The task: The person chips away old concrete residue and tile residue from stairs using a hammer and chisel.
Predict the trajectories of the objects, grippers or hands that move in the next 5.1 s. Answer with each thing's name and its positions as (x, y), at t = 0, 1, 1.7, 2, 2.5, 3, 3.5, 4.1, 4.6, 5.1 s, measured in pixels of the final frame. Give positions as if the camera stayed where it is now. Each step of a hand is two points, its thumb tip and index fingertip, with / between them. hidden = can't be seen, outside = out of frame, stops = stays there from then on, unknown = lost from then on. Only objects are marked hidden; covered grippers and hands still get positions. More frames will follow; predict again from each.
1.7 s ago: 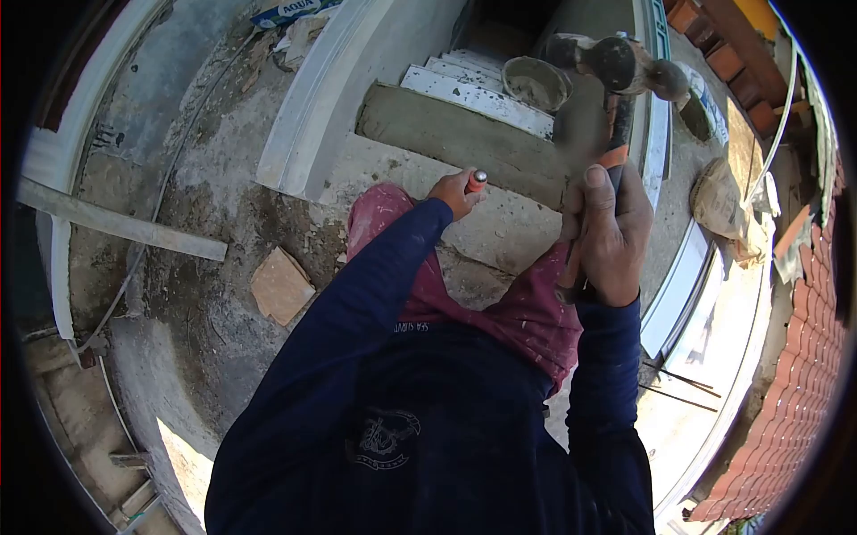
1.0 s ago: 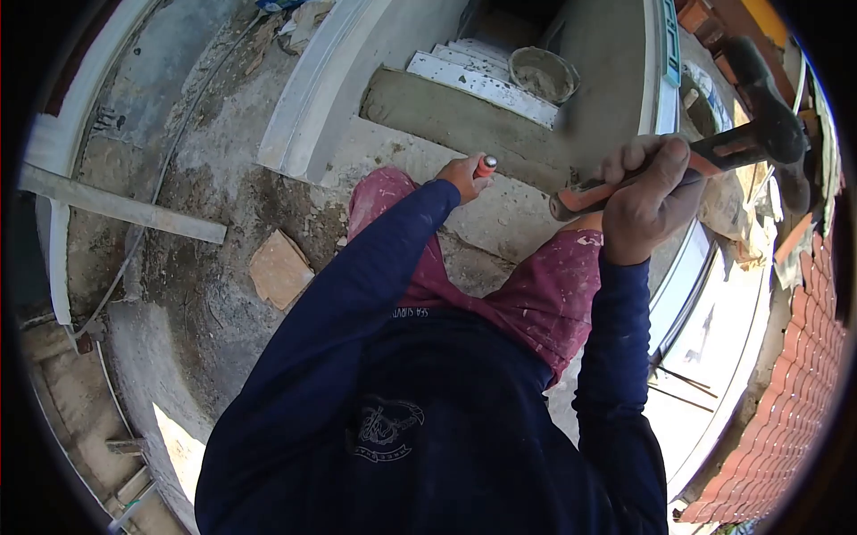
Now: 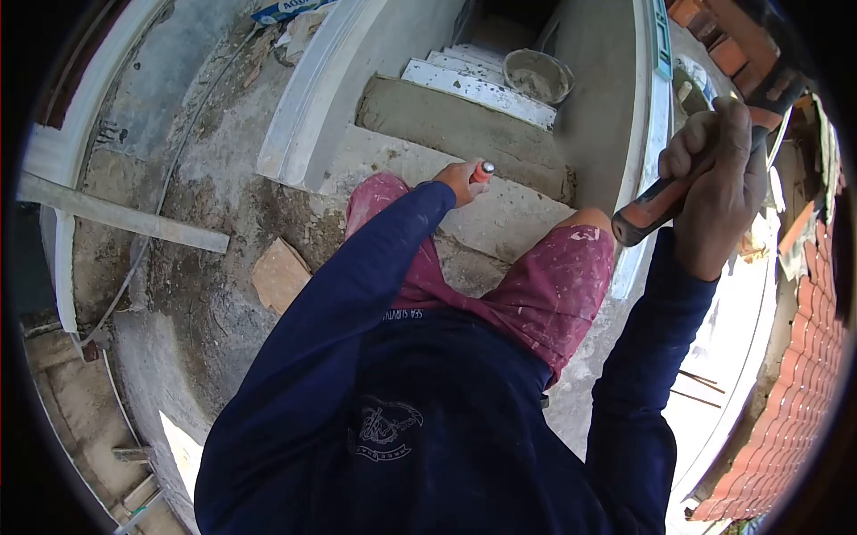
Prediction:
hammer with orange and black handle: (743, 134) (646, 139) (746, 144) (575, 176) (561, 182) (554, 193) (541, 202) (553, 187) (550, 189) (538, 194)
right hand: (741, 109)/(710, 113) (635, 142)/(622, 167) (761, 112)/(729, 111) (564, 181)/(565, 202) (548, 186)/(544, 206) (536, 198)/(533, 215) (536, 202)/(535, 214) (542, 194)/(539, 213) (590, 154)/(586, 163) (527, 190)/(525, 209)

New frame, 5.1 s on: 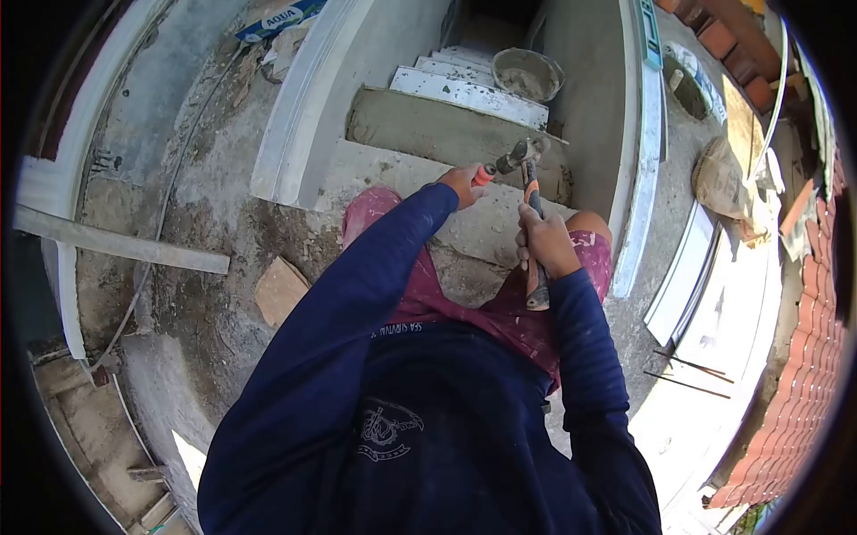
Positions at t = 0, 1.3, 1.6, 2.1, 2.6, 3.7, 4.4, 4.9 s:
hammer with orange and black handle: (532, 201) (713, 119) (543, 178) (628, 113) (719, 81) (666, 122) (528, 200) (638, 138)
right hand: (520, 197)/(519, 216) (710, 122)/(682, 124) (530, 188)/(537, 201) (650, 103)/(637, 101) (685, 68)/(666, 72) (652, 112)/(634, 128) (516, 209)/(517, 225) (608, 129)/(605, 131)

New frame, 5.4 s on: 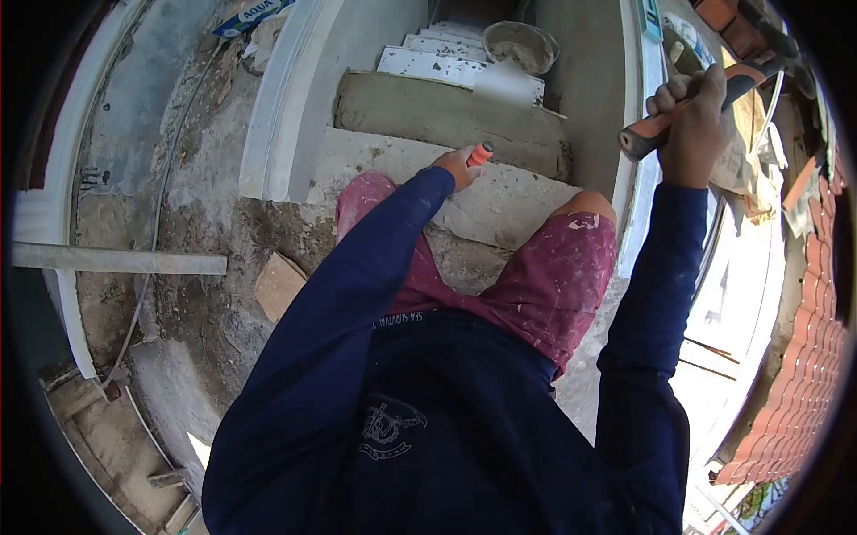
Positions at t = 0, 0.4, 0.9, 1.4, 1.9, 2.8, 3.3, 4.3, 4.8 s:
hammer with orange and black handle: (726, 84) (700, 94) (634, 130) (568, 162) (539, 195) (570, 217) (530, 153) (540, 170) (544, 173)
chisel with orange grip: (477, 158) (476, 159) (474, 159) (471, 159) (469, 158) (451, 194) (495, 171) (519, 178) (524, 180)
long grey concrete chunk: hidden hidden hidden hidden hidden (507, 253) (395, 254) (285, 257) (253, 254)
left hand: (486, 171)/(473, 152) (484, 173)/(473, 153) (482, 172)/(472, 157) (478, 171)/(468, 156) (477, 172)/(466, 159) (473, 194)/(452, 198) (487, 122)/(495, 147) (304, 251)/(308, 229) (462, 281)/(467, 269)
right hand: (706, 78)/(684, 79) (694, 101)/(673, 119) (631, 142)/(619, 165) (564, 172)/(562, 195) (528, 209)/(530, 224) (554, 240)/(554, 250) (514, 182)/(512, 182) (526, 194)/(523, 198) (531, 197)/(527, 201)

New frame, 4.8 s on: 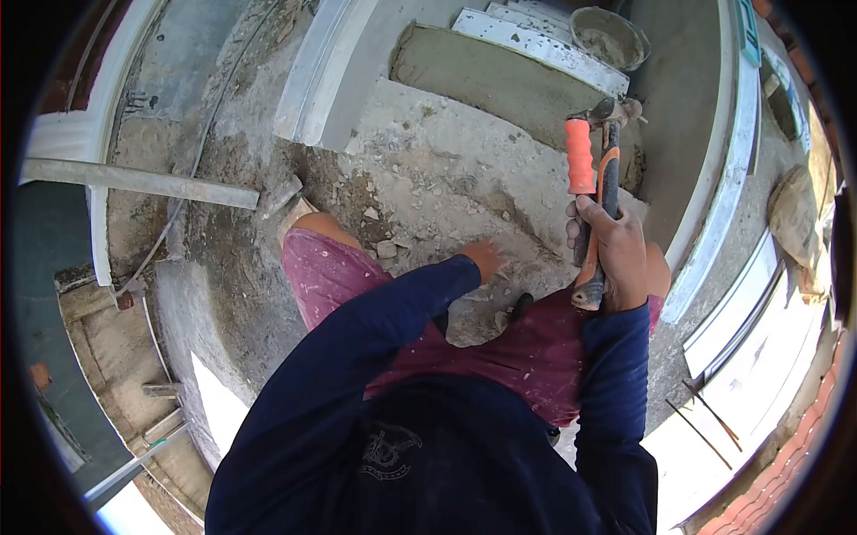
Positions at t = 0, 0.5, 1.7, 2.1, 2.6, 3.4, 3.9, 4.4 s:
hammer with orange and black handle: (608, 174) (605, 174) (607, 181) (599, 186) (618, 169) (617, 147) (575, 178) (585, 229)
chisel with orange grip: (581, 177) (577, 180) (579, 184) (572, 192) (447, 153) (475, 132) (484, 154) (535, 227)
left hand: (492, 272)/(502, 261) (459, 273)/(481, 256) (402, 256)/(396, 251) (518, 205)/(522, 209) (437, 116)/(449, 127) (489, 131)/(482, 138) (499, 156)/(484, 150) (549, 229)/(567, 201)
right hand: (586, 199)/(580, 203) (580, 203)/(577, 210) (585, 208)/(578, 214) (576, 212)/(573, 219) (573, 206)/(587, 180) (591, 117)/(586, 129) (545, 168)/(547, 183) (550, 214)/(565, 225)

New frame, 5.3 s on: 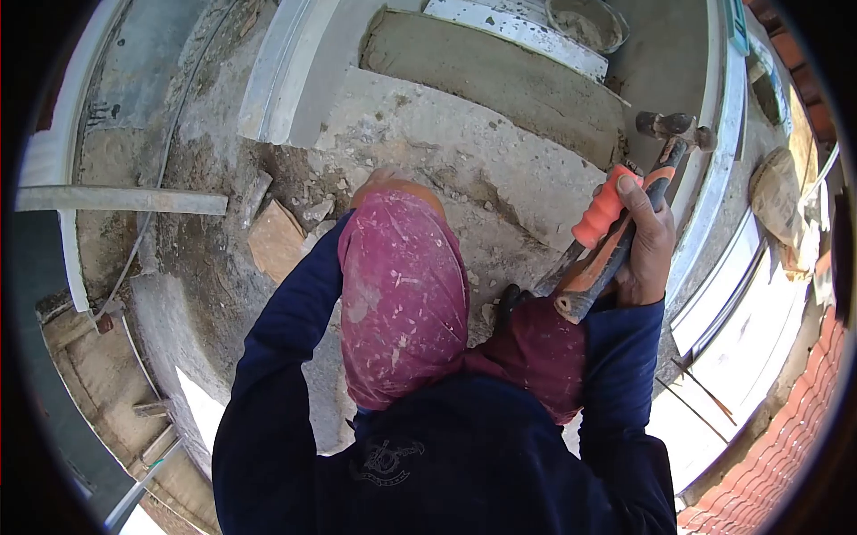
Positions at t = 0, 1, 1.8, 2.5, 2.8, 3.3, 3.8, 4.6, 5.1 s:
hammer with orange and black handle: (643, 201) (669, 206) (657, 232) (469, 142) (226, 174) (182, 170) (185, 172) (341, 153) (336, 157)
chisel with orange grip: (589, 230) (615, 238) (439, 141) (424, 178) (426, 174) (432, 171) (429, 171) (431, 167) (434, 165)
left hand: (421, 207)/(413, 165) (428, 149)/(423, 137) (445, 124)/(429, 115) (433, 162)/(423, 167) (439, 165)/(434, 168) (442, 160)/(439, 165) (436, 162)/(434, 166) (440, 163)/(438, 164) (444, 159)/(444, 162)
right hand: (629, 180)/(616, 175) (645, 192)/(639, 200) (625, 221)/(630, 226) (445, 168)/(467, 144) (236, 201)/(224, 160) (197, 198)/(185, 170) (203, 202)/(197, 177) (345, 166)/(353, 142) (342, 172)/(350, 148)

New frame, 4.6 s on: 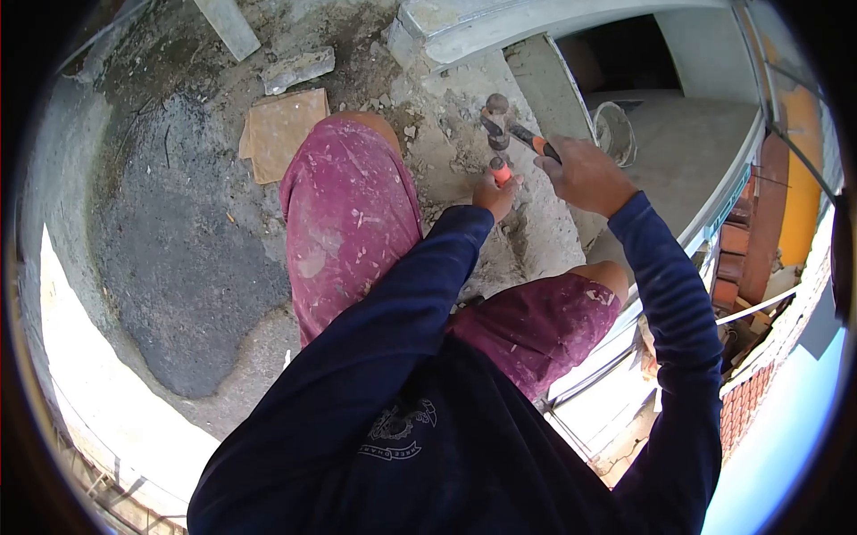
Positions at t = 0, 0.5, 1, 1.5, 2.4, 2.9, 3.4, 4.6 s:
hammer with orange and black handle: (538, 144) (532, 142) (534, 135) (540, 132) (517, 152) (526, 158) (532, 160) (562, 257)
left hand: (518, 181)/(505, 177) (517, 179)/(505, 177) (517, 175)/(505, 176) (515, 177)/(504, 179) (516, 179)/(505, 179) (515, 171)/(505, 174) (509, 179)/(502, 181) (543, 218)/(535, 196)
right hand: (542, 160)/(552, 147) (535, 160)/(546, 148) (540, 150)/(548, 139) (543, 144)/(555, 137) (523, 168)/(533, 156) (533, 179)/(540, 164) (543, 172)/(549, 160) (556, 266)/(557, 267)

